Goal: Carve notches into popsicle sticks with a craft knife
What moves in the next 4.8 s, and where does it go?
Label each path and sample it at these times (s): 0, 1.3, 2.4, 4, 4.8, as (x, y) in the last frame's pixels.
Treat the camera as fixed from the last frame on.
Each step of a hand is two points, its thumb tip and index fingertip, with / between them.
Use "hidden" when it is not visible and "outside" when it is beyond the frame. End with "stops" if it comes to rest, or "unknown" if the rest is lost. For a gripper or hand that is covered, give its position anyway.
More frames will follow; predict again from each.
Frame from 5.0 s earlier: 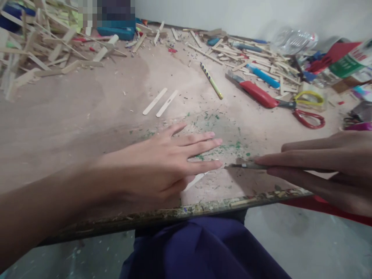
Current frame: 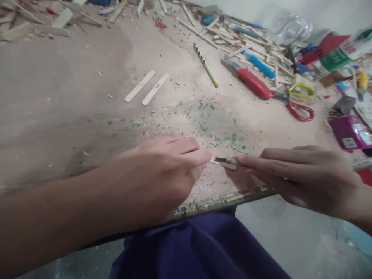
slim craft knife: (231, 161) (236, 159) (266, 109) (204, 124) (196, 126)
wooden popsicle stick: (216, 161) (215, 161) (197, 141) (202, 136) (202, 136)
left hand: (185, 177)/(191, 182) (187, 174)/(192, 177) (186, 135)/(189, 145) (182, 133)/(186, 139) (181, 132)/(187, 139)
right hand: (256, 165)/(237, 162) (248, 165)/(232, 160) unknown

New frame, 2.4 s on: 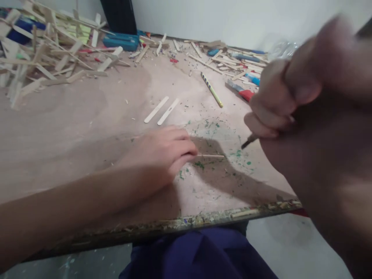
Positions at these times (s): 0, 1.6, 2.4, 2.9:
slim craft knife: (252, 139) (208, 142) (201, 145) (213, 140)

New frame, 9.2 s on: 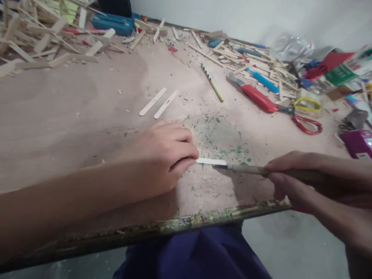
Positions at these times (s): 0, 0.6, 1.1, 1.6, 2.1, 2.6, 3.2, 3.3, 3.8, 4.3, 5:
slim craft knife: (262, 170) (237, 176) (232, 171) (222, 163) (223, 158) (224, 154) (225, 158) (225, 159) (227, 157) (227, 160) (225, 165)
wooden popsicle stick: (205, 161) (205, 162) (204, 161) (207, 165) (208, 165) stops
left hand: (194, 154)/(193, 166) (195, 170)/(190, 172) (193, 153)/(189, 164) (194, 152)/(193, 164) (192, 153)/(193, 164) stops
right hand: (268, 173)/(268, 170) (248, 181)/(226, 170) (249, 176)/(223, 170) (244, 169)/(217, 168) unknown

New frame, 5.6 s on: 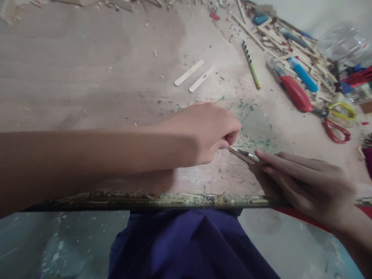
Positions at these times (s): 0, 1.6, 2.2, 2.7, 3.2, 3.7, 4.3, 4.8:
slim craft knife: (256, 159) (260, 150) (263, 148) (263, 150) (264, 152) (271, 171) (257, 170) (255, 168)
wooden popsicle stick: (238, 154) (238, 153) (238, 152) (237, 153) (237, 154) (231, 159) stops
left hand: (222, 141)/(219, 149) (219, 139)/(220, 150) (219, 139)/(222, 149) (218, 140)/(221, 151) (220, 141)/(220, 152) (227, 145)/(220, 158) (228, 173)/(238, 147) (228, 175)/(239, 147)
right hand: (268, 166)/(272, 150) (284, 158)/(252, 151) (292, 153)/(264, 146) unknown

